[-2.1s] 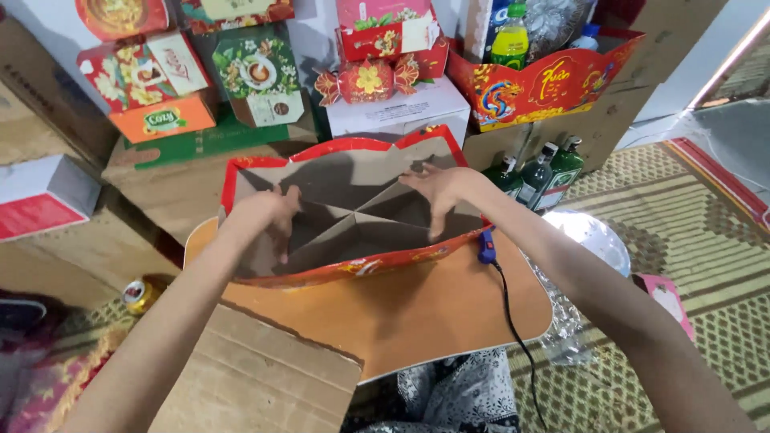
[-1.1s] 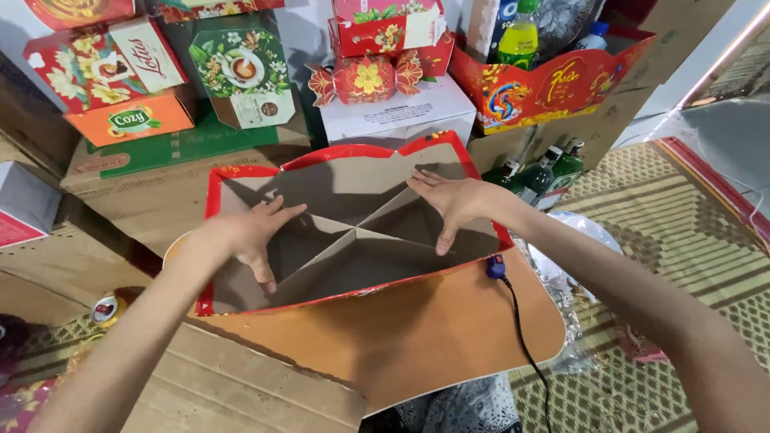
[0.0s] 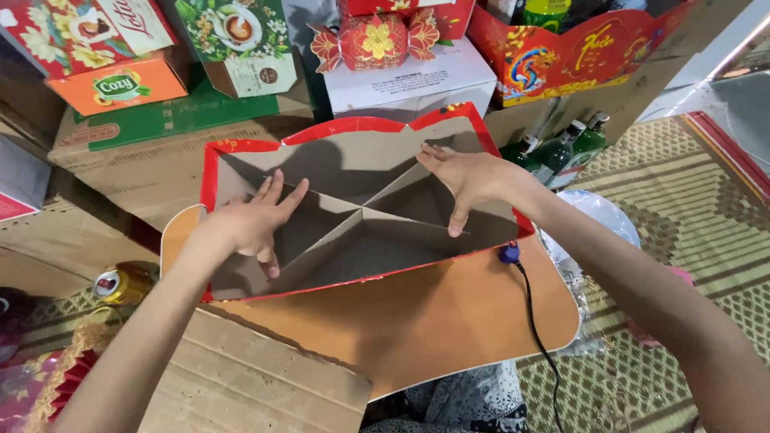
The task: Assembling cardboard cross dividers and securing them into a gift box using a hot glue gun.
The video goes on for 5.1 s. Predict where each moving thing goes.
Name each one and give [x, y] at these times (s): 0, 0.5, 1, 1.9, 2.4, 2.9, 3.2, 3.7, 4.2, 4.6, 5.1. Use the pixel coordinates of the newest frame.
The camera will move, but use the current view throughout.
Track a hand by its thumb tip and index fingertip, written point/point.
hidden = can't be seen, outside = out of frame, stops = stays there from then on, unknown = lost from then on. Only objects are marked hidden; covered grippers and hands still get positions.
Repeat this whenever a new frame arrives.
red gift box: [361, 207] [360, 208] [360, 203] [348, 206] [358, 197] [355, 273] [340, 294] [331, 286] [316, 292] stops
cardboard cross divider: [362, 210] [362, 212] [361, 207] [334, 276] stops
flat cardboard sheet: [253, 380] [253, 380] [253, 380] [253, 380] [196, 420] [163, 252] [145, 159] [310, 148] [296, 150] stops
blue hot glue gun: [509, 253] [509, 253] [509, 253] [509, 253] [509, 253] [509, 253] [509, 253] [509, 253] [496, 209] [541, 198] [651, 87]
left hand: [275, 285]/[304, 178] [278, 285]/[296, 172] [270, 288]/[291, 176] [119, 353]/[91, 315] outside/[56, 428] unknown
right hand: [453, 241]/[420, 148] [455, 236]/[421, 140] [469, 247]/[421, 151] [470, 230]/[482, 232] [397, 280]/[390, 261] [425, 332]/[412, 328] [407, 358]/[398, 351] [414, 338]/[408, 293] [483, 225]/[513, 225] [532, 206]/[532, 195] [650, 146]/[653, 135]

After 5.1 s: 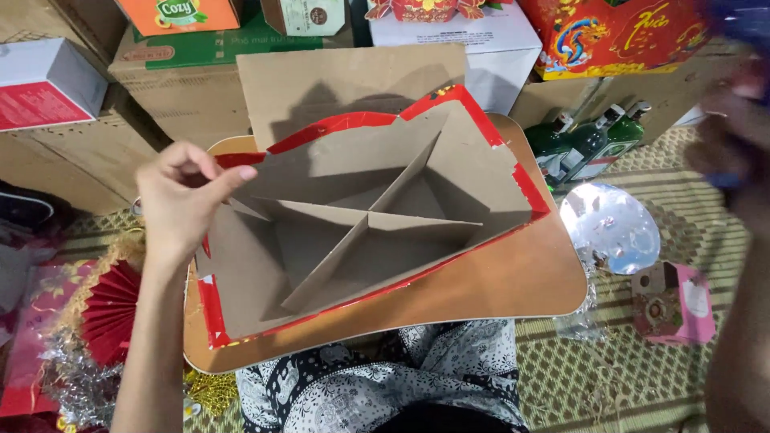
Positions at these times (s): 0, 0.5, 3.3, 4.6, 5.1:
blue hot glue gun: [740, 48] [455, 158] [499, 138] [470, 141] [433, 135]
left hand: [247, 172]/[212, 185] [214, 164]/[172, 131] [482, 157]/[518, 124] [344, 178]/[343, 176] [307, 162]/[308, 164]
right hand: [721, 111]/[728, 101] [445, 189]/[439, 186] [676, 355]/[628, 329] [468, 172]/[462, 166] [440, 159]/[427, 160]

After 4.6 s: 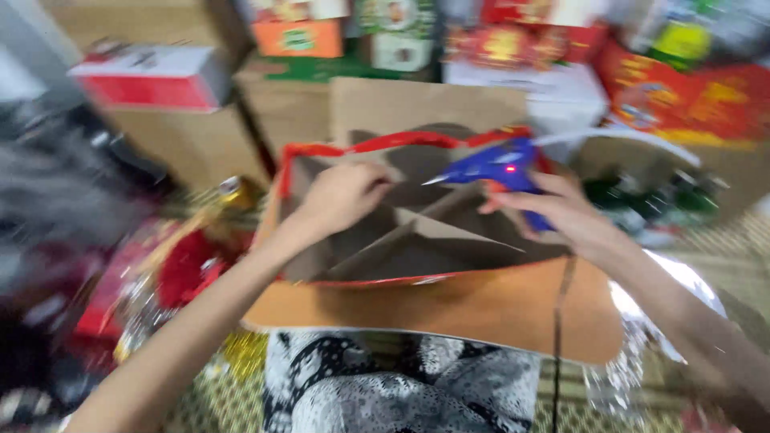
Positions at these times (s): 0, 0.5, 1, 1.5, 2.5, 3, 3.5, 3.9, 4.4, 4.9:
blue hot glue gun: [499, 168] [480, 163] [455, 150] [481, 154] [422, 162] [461, 181] [472, 173] [516, 99] [592, 49] [544, 42]
left hand: [386, 186]/[386, 185] [359, 168]/[359, 170] [365, 184]/[353, 178] [331, 140]/[343, 136] [290, 131]/[306, 145] [337, 144]/[305, 175] [327, 130]/[320, 170] [313, 130]/[315, 169] [312, 128]/[315, 172] [320, 137]/[320, 176]
right hand: [496, 199]/[493, 193] [480, 188]/[469, 188] [449, 176]/[442, 174] [472, 181]/[469, 182] [414, 192]/[426, 200] [453, 206]/[470, 227] [466, 203]/[488, 222] [509, 129]/[516, 137] [538, 32]/[540, 55] [531, 60]/[535, 59]

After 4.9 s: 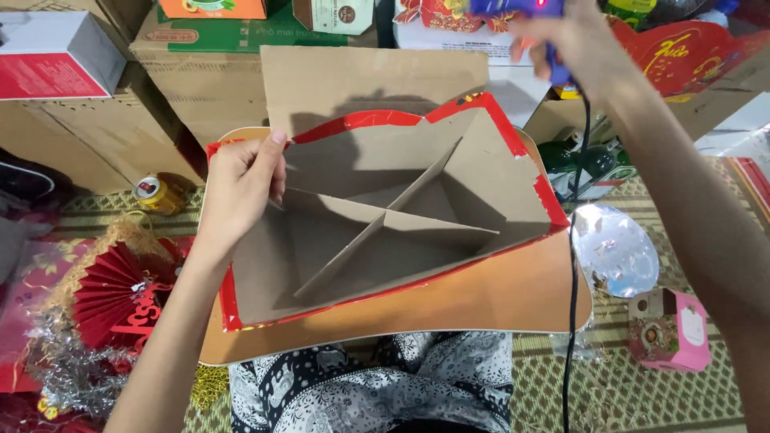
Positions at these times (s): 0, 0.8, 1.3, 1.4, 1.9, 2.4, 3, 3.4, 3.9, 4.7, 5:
blue hot glue gun: [529, 10] outside outside outside [445, 188] [442, 194] [441, 193] [449, 192] [444, 197] [453, 201] [460, 201]
left hand: [276, 134]/[281, 183] [309, 160]/[301, 200] [309, 164]/[299, 203] [308, 165]/[300, 203] [308, 168]/[301, 209] [307, 172]/[301, 211] [309, 171]/[301, 212] stops
right hand: [515, 30]/[517, 29] outside outside [543, 9]/[550, 26] [444, 220]/[462, 234] [438, 226]/[463, 240] [439, 222]/[460, 233] [449, 223]/[474, 235] [441, 216]/[472, 230] [452, 214]/[476, 227] [460, 224]/[456, 181]

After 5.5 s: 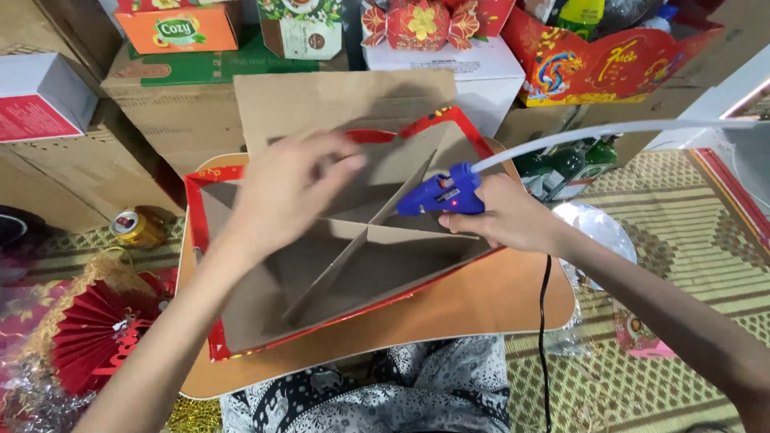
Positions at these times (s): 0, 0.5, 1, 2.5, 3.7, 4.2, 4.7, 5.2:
cardboard cross divider: [368, 227] [368, 227] [368, 227] [368, 227] [362, 235] stops
blue hot glue gun: [445, 195] [450, 210] [456, 206] [411, 206] [425, 208] [408, 212] stops
left hand: [350, 163]/[352, 162] [496, 165]/[496, 175] [517, 171]/[495, 169] [298, 187]/[303, 196] [304, 228]/[307, 218] stops
right hand: [450, 223]/[470, 232] [458, 231]/[455, 239] [462, 231]/[455, 229] [420, 220]/[425, 222] [438, 227]/[443, 235] [423, 237]/[423, 242] [416, 235]/[424, 237] [416, 231]/[425, 234]

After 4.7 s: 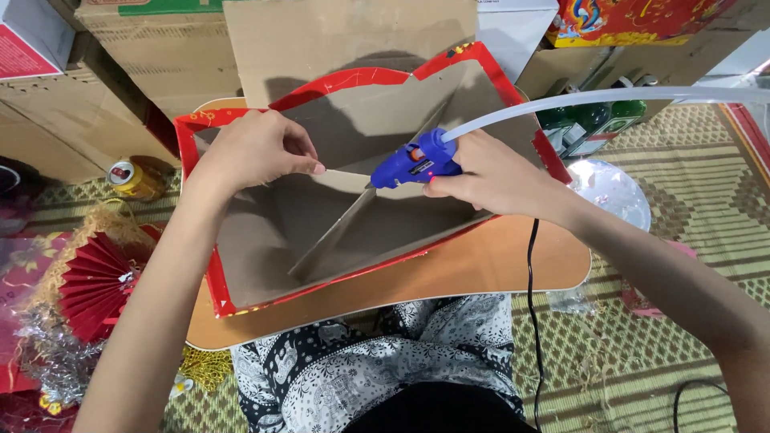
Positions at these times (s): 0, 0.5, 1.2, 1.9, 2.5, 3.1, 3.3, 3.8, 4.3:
cardboard cross divider: [373, 185] [377, 182] [379, 182] [380, 182] [379, 181] [386, 179] [391, 175] [404, 170] [407, 170]
blue hot glue gun: [420, 161] [425, 160] [438, 138] [434, 147] [436, 147] [496, 122] [552, 134] [562, 163] [554, 167]
right hand: [434, 185]/[442, 188] [434, 181]/[443, 184] [448, 165]/[457, 170] [445, 176]/[441, 162] [446, 168]/[458, 174] [497, 162]/[502, 169] [556, 169]/[566, 174] [573, 196]/[592, 197] [571, 196]/[594, 197]

